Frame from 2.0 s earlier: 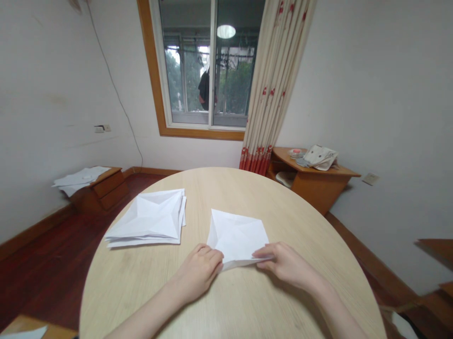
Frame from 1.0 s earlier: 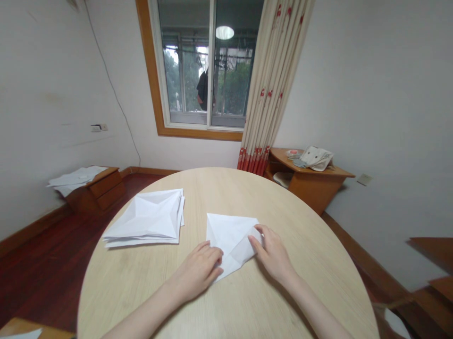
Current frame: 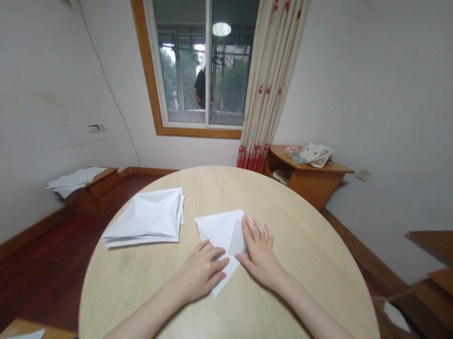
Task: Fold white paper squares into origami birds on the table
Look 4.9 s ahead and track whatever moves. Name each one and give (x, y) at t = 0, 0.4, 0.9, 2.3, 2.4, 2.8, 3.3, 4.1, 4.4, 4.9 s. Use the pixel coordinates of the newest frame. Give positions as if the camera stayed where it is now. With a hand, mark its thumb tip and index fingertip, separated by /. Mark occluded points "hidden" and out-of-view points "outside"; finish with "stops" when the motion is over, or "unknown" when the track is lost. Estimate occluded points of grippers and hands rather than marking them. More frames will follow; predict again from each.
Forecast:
left hand: (225, 274)/(232, 263) (227, 277)/(233, 259) (227, 273)/(231, 255) (220, 264)/(232, 255) (219, 264)/(232, 257) (219, 264)/(231, 257) (222, 263)/(230, 255) (210, 285)/(231, 258) (209, 269)/(227, 247) (216, 256)/(219, 227)
right hand: (241, 248)/(243, 220) (240, 245)/(243, 219) (240, 244)/(244, 221) (234, 284)/(243, 288) (233, 288)/(243, 292) (231, 299)/(243, 300) (231, 261)/(235, 271) (246, 247)/(246, 254) (248, 250)/(243, 254) (238, 255)/(235, 256)

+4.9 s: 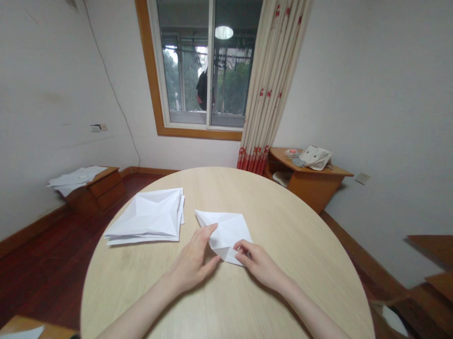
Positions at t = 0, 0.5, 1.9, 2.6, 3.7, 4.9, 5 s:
left hand: (215, 255)/(218, 226) (215, 249)/(217, 225) (212, 254)/(221, 234) (211, 254)/(220, 233) (212, 253)/(219, 232) (219, 260)/(230, 248) (224, 265)/(234, 252)
right hand: (237, 254)/(233, 255) (231, 258)/(228, 262) (225, 265)/(227, 263) (225, 286)/(227, 268) (237, 313)/(229, 267) (240, 250)/(228, 246) (241, 252)/(227, 245)

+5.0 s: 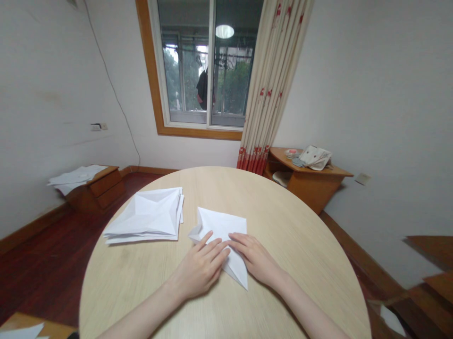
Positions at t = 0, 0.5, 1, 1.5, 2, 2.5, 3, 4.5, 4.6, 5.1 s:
left hand: (222, 264)/(231, 252) (224, 266)/(220, 265) (223, 264)/(223, 254) (226, 283)/(220, 251) (221, 272)/(219, 258) (219, 260)/(217, 262) (216, 255)/(218, 256) (217, 260)/(222, 255) (217, 260)/(223, 256) (220, 265)/(227, 257)
right hand: (239, 251)/(225, 244) (247, 253)/(228, 241) (238, 253)/(230, 243) (231, 279)/(229, 250) (238, 295)/(229, 248) (248, 267)/(233, 252) (251, 263)/(244, 260) (244, 235)/(243, 221) (241, 238)/(238, 222) (233, 249)/(230, 223)

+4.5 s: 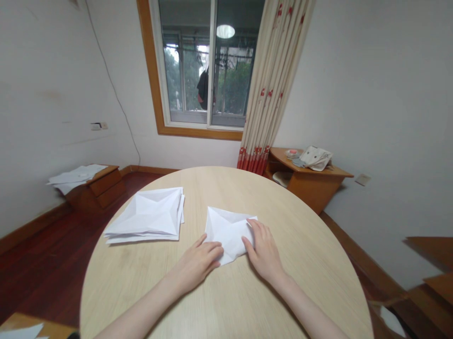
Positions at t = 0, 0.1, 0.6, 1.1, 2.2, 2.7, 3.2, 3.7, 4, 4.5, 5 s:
creased white paper square: (231, 234) (229, 234) (225, 235) (221, 237) (221, 237) (217, 236) (217, 237) (217, 237) (217, 237) (217, 237) (220, 234)
left hand: (219, 260)/(224, 255) (219, 261)/(224, 256) (222, 266)/(228, 257) (224, 274)/(228, 260) (226, 275)/(228, 258) (221, 266)/(226, 257) (219, 268)/(226, 258) (217, 267)/(226, 258) (217, 267)/(226, 257) (217, 266)/(226, 259) (223, 274)/(226, 251)
right hand: (246, 236)/(245, 222) (243, 239)/(239, 222) (234, 249)/(232, 224) (234, 245)/(237, 221) (233, 244)/(237, 221) (237, 247)/(238, 242) (233, 256)/(240, 266) (227, 275)/(236, 282) (226, 287)/(234, 290) (223, 298)/(232, 301) (234, 254)/(226, 250)

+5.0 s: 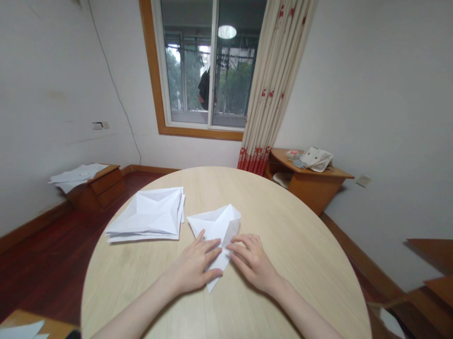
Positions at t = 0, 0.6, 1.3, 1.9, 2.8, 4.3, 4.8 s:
creased white paper square: (219, 234) (226, 234) (227, 233) (224, 233) (227, 237) stops
left hand: (222, 273)/(226, 251) (228, 295)/(229, 251) (221, 262)/(222, 241) (213, 241)/(208, 223) (215, 250)/(215, 238) (215, 251)/(216, 233) (214, 250)/(216, 232)
right hand: (233, 254)/(226, 249) (238, 248)/(237, 251) (237, 250)/(239, 257) (236, 248)/(239, 254) (230, 259)/(228, 259) (224, 259)/(227, 261) (219, 264)/(227, 260)

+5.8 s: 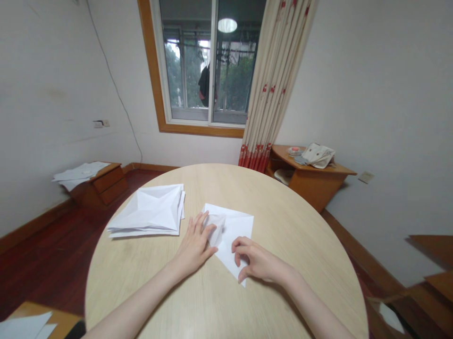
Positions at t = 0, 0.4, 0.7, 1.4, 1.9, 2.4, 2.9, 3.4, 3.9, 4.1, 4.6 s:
right hand: (235, 286)/(238, 269) (237, 289)/(239, 269) (237, 290)/(240, 273) (238, 246)/(229, 244) (237, 247)/(226, 239) (237, 247)/(226, 238) (237, 246)/(230, 237) (233, 270)/(228, 242) (246, 267)/(235, 244) (244, 261)/(237, 246) (252, 264)/(238, 242)

